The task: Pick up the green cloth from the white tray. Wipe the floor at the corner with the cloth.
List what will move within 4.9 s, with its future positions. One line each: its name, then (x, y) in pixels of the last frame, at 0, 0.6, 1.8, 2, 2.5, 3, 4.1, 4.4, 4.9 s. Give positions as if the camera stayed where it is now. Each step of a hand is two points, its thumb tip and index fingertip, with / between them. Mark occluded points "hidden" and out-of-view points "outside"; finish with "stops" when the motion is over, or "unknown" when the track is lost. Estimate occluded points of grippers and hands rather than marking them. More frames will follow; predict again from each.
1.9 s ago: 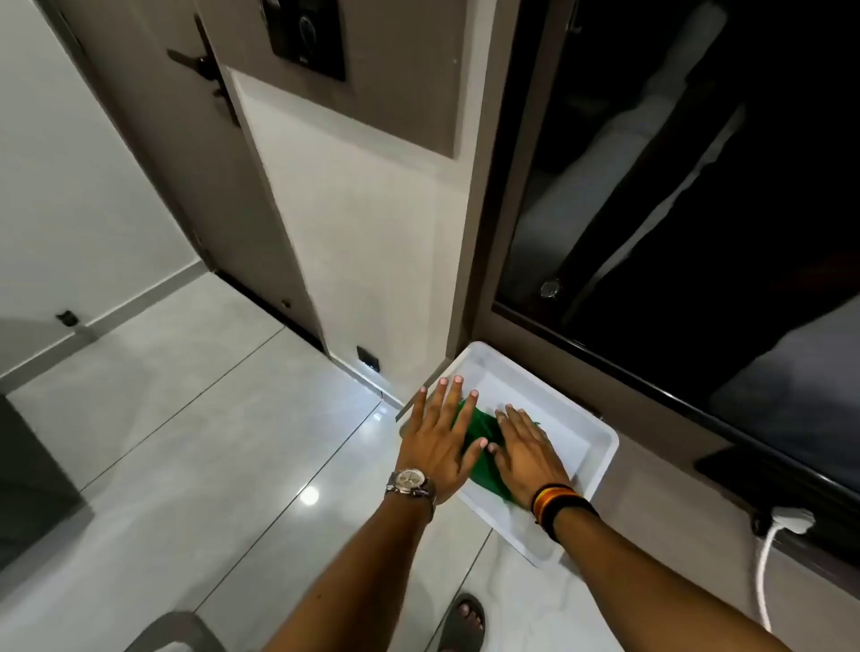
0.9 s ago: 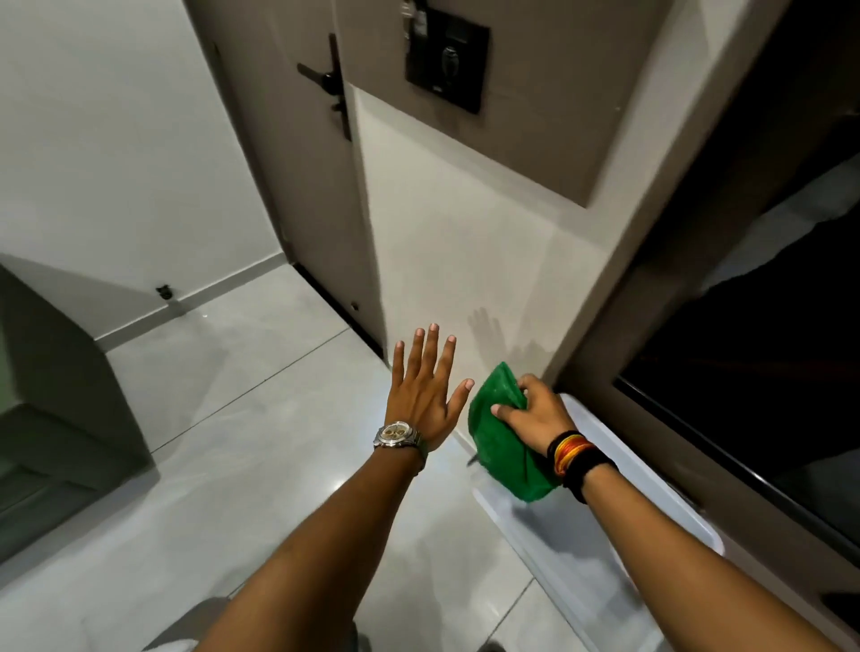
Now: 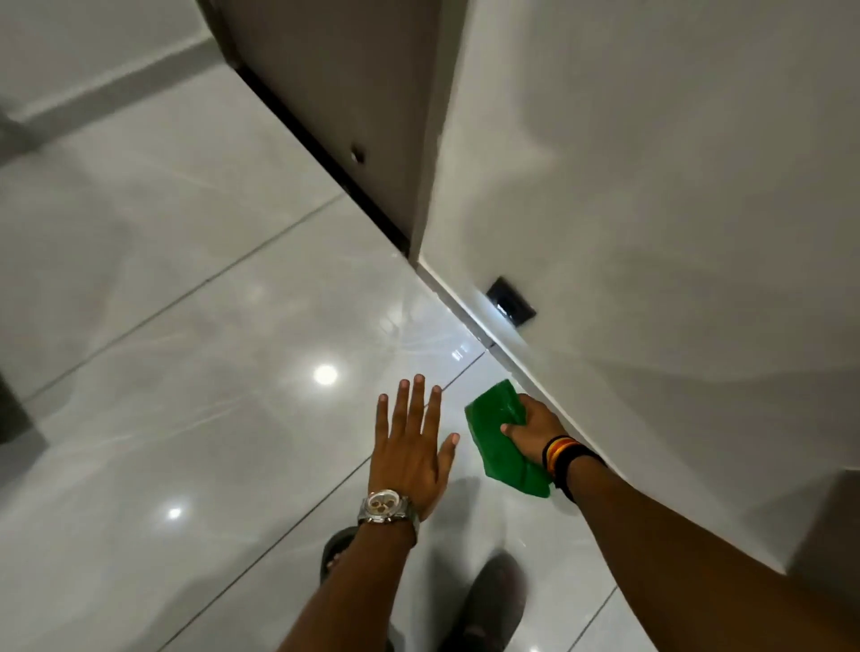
green cloth: (505, 438) (488, 419) (508, 396) (482, 367) (472, 359) (450, 336) (415, 304) (402, 284) (400, 280)
left hand: (455, 434)/(437, 389) (451, 412)/(444, 385) (408, 360)/(396, 336) (407, 361)/(397, 336) (403, 353)/(390, 330) stops
right hand: (504, 430)/(506, 410) (491, 419)/(491, 397) (490, 396)/(491, 373) (464, 365)/(463, 343) (457, 359)/(458, 337) (431, 333)/(434, 312) (396, 302)/(402, 279) (386, 281)/(390, 259) (389, 277)/(388, 256)

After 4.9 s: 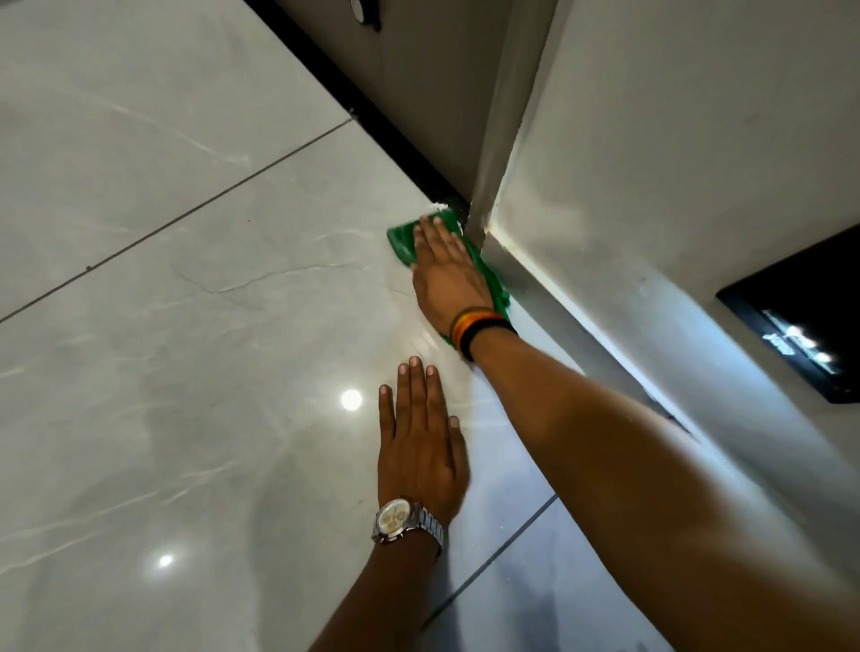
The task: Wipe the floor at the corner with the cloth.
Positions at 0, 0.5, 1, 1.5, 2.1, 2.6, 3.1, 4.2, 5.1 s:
green cloth: (447, 269) (499, 337) (612, 499) (654, 540) (576, 418) (620, 464) (622, 469) (541, 378) (752, 608)
right hand: (426, 264)/(425, 222) (478, 328)/(464, 292) (642, 449)/(623, 437) (602, 532)/(604, 472) (538, 414)/(531, 362) (582, 454)/(580, 396) (586, 461)/(580, 405) (508, 373)/(504, 326) (699, 592)/(688, 524)

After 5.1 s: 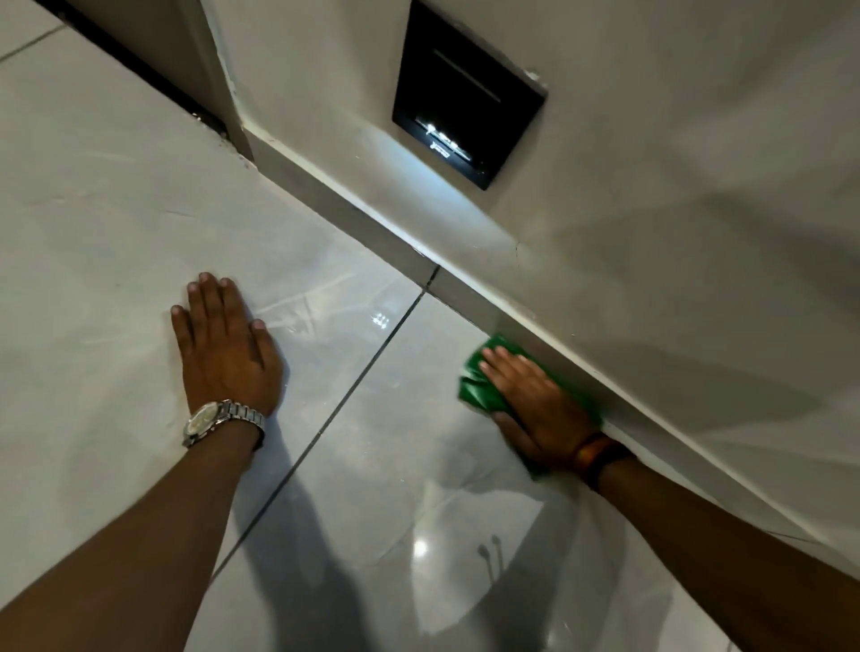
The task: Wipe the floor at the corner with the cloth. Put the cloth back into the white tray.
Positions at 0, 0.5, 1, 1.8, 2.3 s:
green cloth: (527, 401) (428, 340) (411, 337) hidden hidden
left hand: (253, 327)/(216, 284) (261, 310)/(230, 278) (292, 340)/(275, 307) unknown
right hand: (494, 405)/(480, 358) (469, 377)/(493, 362) (409, 334)/(433, 323) unknown

